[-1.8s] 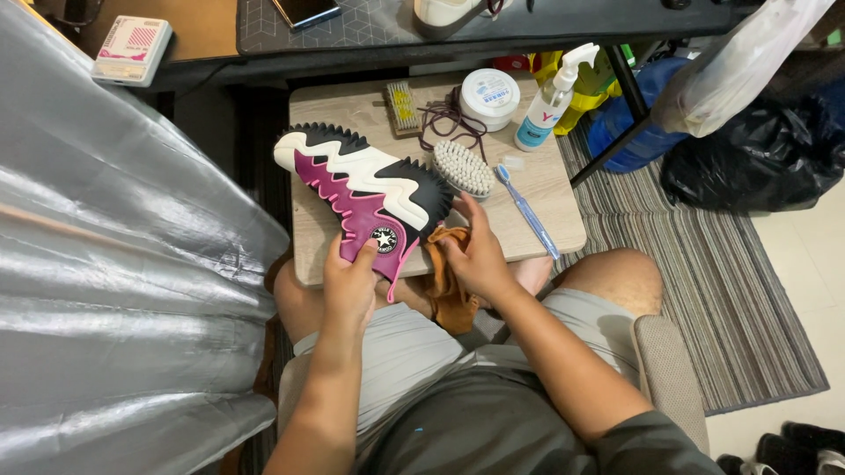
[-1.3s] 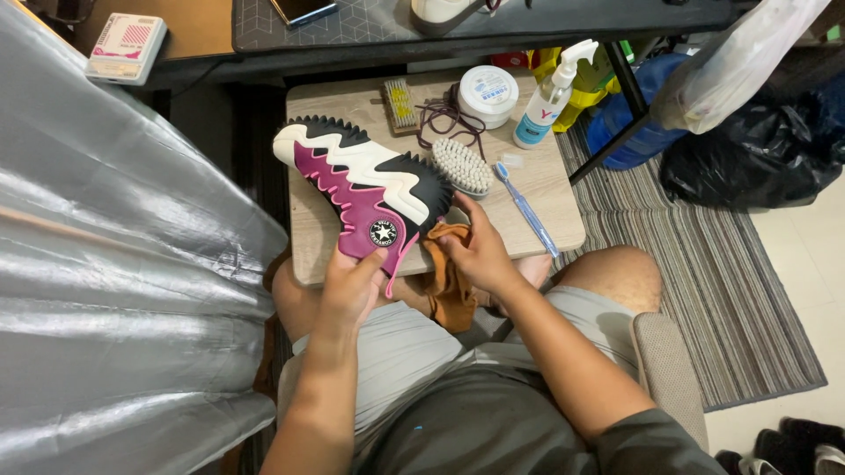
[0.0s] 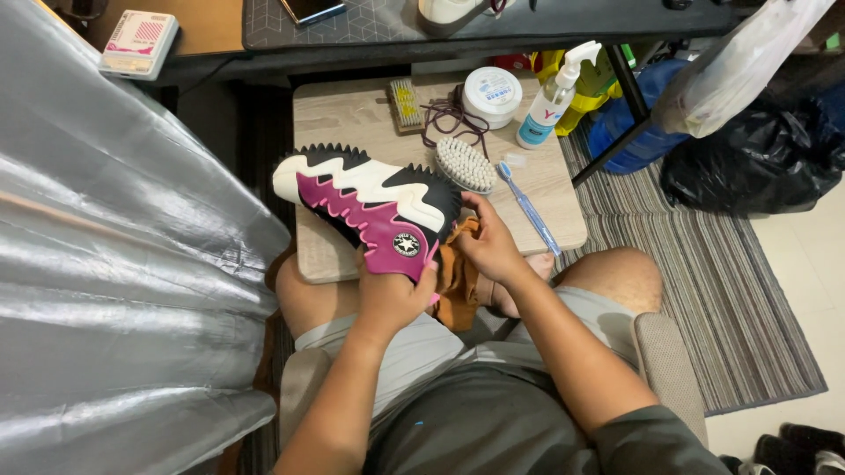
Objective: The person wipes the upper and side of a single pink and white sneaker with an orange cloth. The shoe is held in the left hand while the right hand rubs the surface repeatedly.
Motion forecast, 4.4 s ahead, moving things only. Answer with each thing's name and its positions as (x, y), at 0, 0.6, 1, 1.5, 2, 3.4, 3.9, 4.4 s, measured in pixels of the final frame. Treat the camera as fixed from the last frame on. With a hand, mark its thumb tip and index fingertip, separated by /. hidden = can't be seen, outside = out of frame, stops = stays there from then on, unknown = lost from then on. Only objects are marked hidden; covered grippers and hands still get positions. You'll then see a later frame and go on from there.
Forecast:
orange cloth: (456, 277) (436, 223) (422, 244) (418, 243) (422, 253) (445, 234) (428, 249) (419, 250)
left hand: (444, 267)/(417, 237) (417, 249)/(415, 235) (400, 249)/(400, 232) (402, 252)/(403, 233) (402, 252)/(404, 229) (393, 248)/(395, 229) (387, 255)/(391, 231) (384, 256)/(394, 236)
right hand: (460, 238)/(459, 193) (430, 248)/(422, 237) (424, 260)/(415, 250) (416, 261)/(408, 256) (431, 264)/(418, 246) (452, 245)/(440, 225) (415, 284)/(400, 266) (410, 273)/(394, 268)

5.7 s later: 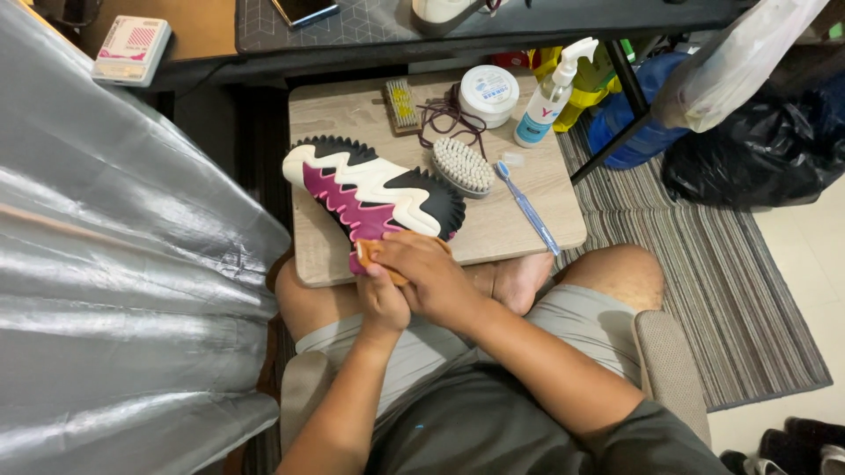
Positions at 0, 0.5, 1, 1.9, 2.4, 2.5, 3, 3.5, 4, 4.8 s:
orange cloth: (383, 257) (407, 272) (463, 221) (422, 237) (425, 236) (428, 238) (434, 238) (439, 256) (424, 250) (410, 266)
left hand: (368, 267)/(403, 236) (356, 261)/(396, 238) (372, 257)/(386, 227) (367, 260)/(383, 226) (383, 250)/(383, 219) (384, 248)/(385, 217) (381, 245)/(382, 231) (382, 242)/(374, 232) (388, 241)/(394, 234) (389, 239)/(377, 231)
right hand: (392, 271)/(371, 257) (419, 287)/(401, 277) (464, 214)/(459, 226) (397, 285)/(383, 257) (409, 285)/(394, 252) (413, 291)/(394, 258) (412, 283)/(410, 244) (413, 304)/(397, 266) (408, 282)/(410, 257) (414, 284)/(410, 287)

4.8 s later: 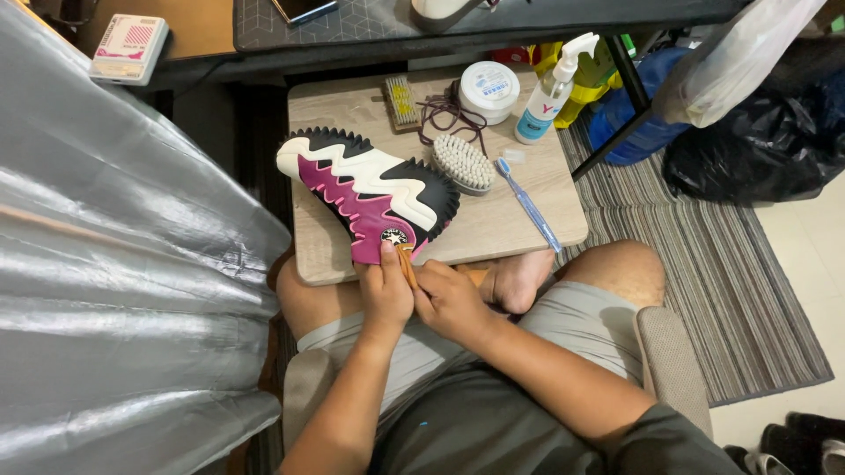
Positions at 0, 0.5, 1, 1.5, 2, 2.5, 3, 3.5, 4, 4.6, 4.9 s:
orange cloth: (409, 268) (410, 261) (404, 267) (406, 242) (401, 255) (403, 248) (403, 251) (401, 253) (403, 251) (415, 241) (412, 244)
left hand: (388, 241)/(376, 232) (384, 240)/(370, 230) (386, 243)/(376, 234) (382, 249)/(390, 236) (387, 250)/(389, 236) (390, 248)/(398, 235) stops
right hand: (413, 285)/(409, 289) (415, 282)/(417, 275) (409, 288)/(411, 283) (412, 260)/(405, 255) (401, 277)/(389, 270) (407, 267)/(398, 262) (406, 271)/(394, 264) (401, 273)/(392, 266) (405, 274)/(393, 266) (417, 262)/(407, 248) (416, 265)/(403, 248)

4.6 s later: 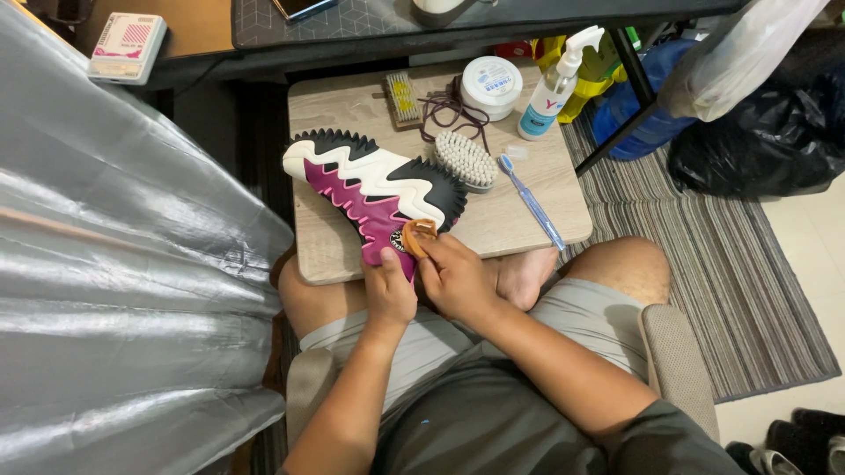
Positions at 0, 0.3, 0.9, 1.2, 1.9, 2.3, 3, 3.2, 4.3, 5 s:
orange cloth: (417, 236) (414, 240) (412, 237) (402, 256) (420, 236) (408, 249) (394, 255) (389, 263) (380, 272) (380, 271)
left hand: (386, 245)/(401, 222) (385, 244)/(402, 225) (388, 246)/(406, 224) (387, 248)/(399, 234) (384, 239)/(377, 224) (375, 229)/(380, 215) (360, 227)/(378, 222) (357, 228)/(375, 223) (345, 219)/(372, 223) (351, 220)/(370, 224)
right hand: (420, 257)/(410, 243) (418, 260)/(405, 244) (420, 253)/(409, 242) (405, 278)/(389, 268) (424, 259)/(415, 249) (419, 265)/(412, 260) (403, 272)/(398, 260) (395, 282)/(391, 274) (386, 297)/(381, 290) (386, 296)/(381, 288)

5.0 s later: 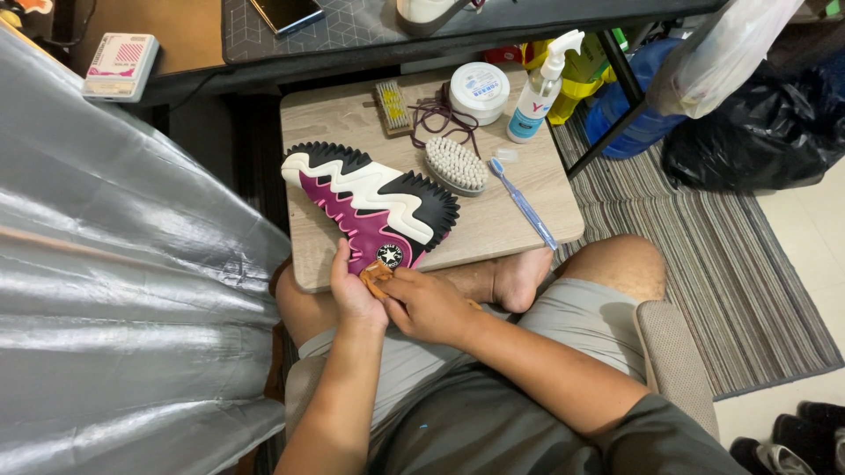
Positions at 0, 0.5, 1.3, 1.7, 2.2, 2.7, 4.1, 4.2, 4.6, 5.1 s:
orange cloth: (375, 276) (375, 276) (375, 277) (376, 277) (375, 276) (375, 276) (372, 263) (369, 268) (367, 269) (363, 227)
left hand: (344, 226)/(363, 229) (345, 228)/(363, 234) (349, 230)/(364, 234) (350, 230)/(364, 237) (349, 228)/(364, 234) (350, 228)/(364, 233) (345, 242)/(367, 239) (346, 244)/(366, 245) (341, 245)/(368, 251) (333, 239)/(368, 221)
right hand: (382, 300)/(376, 293) (381, 300)/(376, 294) (381, 301)/(382, 297) (381, 300)/(381, 296) (381, 301)/(381, 296) (383, 300)/(382, 296) (386, 278)/(380, 263) (381, 284)/(371, 271) (380, 286)/(371, 274) (373, 245)/(371, 241)

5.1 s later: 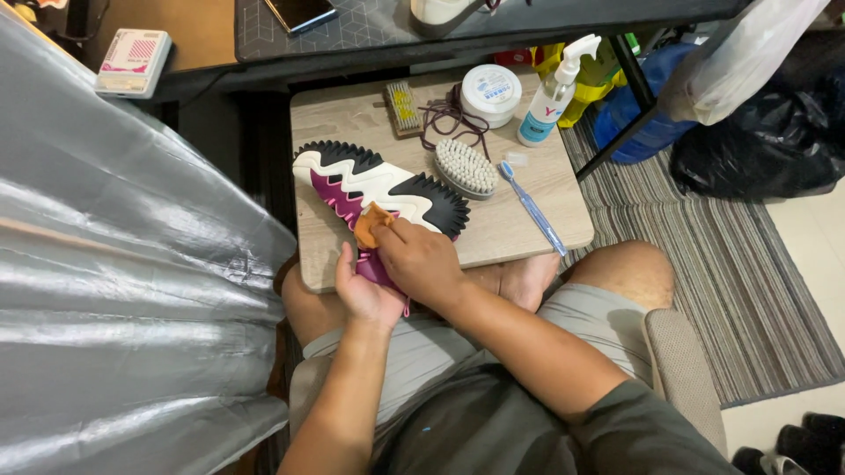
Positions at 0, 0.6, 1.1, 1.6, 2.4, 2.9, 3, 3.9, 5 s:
orange cloth: (371, 227) (390, 222) (364, 263) (418, 241) (374, 276) (369, 256) (364, 248) (358, 244) (371, 223)
left hand: (340, 238)/(375, 221) (335, 238)/(376, 222) (331, 244)/(366, 231) (328, 236)/(376, 213) (304, 239)/(369, 226) (317, 237)/(362, 226) (319, 234)/(360, 224) (327, 239)/(361, 225) (328, 232)/(374, 211)
right hand: (381, 245)/(379, 240) (401, 240)/(389, 224) (382, 286)/(370, 270) (418, 211)/(400, 186) (388, 298)/(375, 286) (388, 285)/(368, 259) (383, 273)/(366, 246) (374, 276)/(357, 250) (394, 245)/(370, 221)

